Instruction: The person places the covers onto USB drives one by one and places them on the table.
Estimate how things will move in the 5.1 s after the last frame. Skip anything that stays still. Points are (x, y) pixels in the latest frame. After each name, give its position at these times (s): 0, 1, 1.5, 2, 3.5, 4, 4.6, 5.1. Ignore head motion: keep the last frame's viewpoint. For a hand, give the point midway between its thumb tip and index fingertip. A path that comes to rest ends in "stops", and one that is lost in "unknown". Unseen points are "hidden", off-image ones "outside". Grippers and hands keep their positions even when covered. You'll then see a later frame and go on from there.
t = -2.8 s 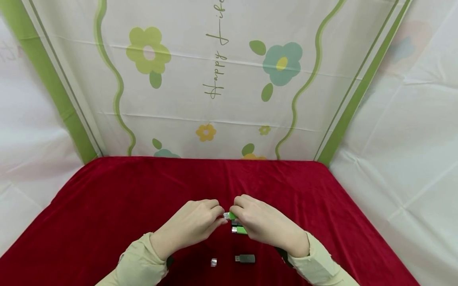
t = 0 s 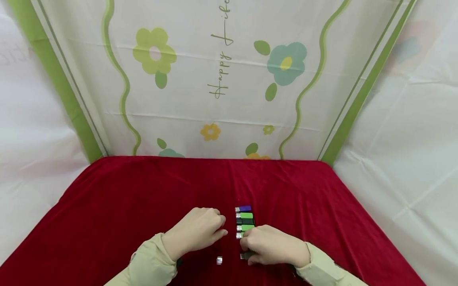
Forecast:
dark gray USB drive: (248, 256) (251, 250) (251, 238) (251, 239) (251, 238) (250, 222) (250, 213) (248, 216)
clear USB cap: (219, 261) (219, 261) hidden hidden hidden (224, 211) (236, 212) (238, 216)
left hand: (220, 235) (220, 243) (223, 262) (221, 267) (218, 262) (226, 216) (236, 218) (237, 221)
right hand: (251, 264) (254, 254) (253, 243) (254, 244) (255, 242) (249, 227) (248, 217) (245, 221)

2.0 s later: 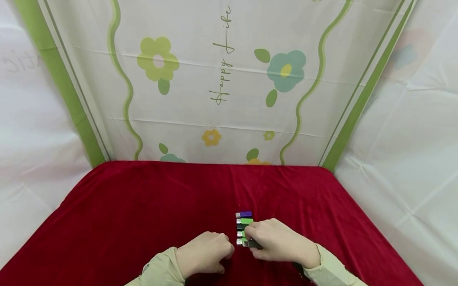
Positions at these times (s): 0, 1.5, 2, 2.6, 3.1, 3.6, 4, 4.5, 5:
dark gray USB drive: (251, 244) (252, 242) (251, 226) (251, 217) (248, 220) stops
clear USB cap: hidden hidden (225, 214) (237, 215) (239, 220) stops
left hand: (221, 271) (219, 267) (227, 220) (237, 221) (237, 224) stops
right hand: (255, 248) (255, 247) (250, 231) (248, 221) (245, 225) (244, 228) (244, 230) (246, 227) (247, 224)

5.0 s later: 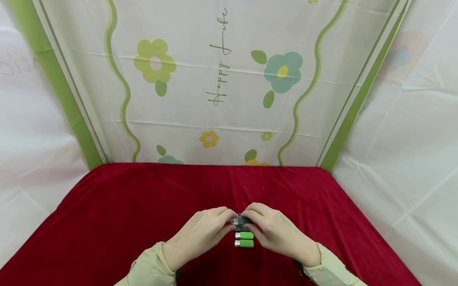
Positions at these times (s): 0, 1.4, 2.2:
dark gray USB drive: (243, 222) (245, 242) (244, 247)
clear USB cap: (235, 222) (238, 242) (238, 247)
left hand: (234, 228) (220, 244) (219, 247)
right hand: (244, 225) (250, 246) (250, 253)

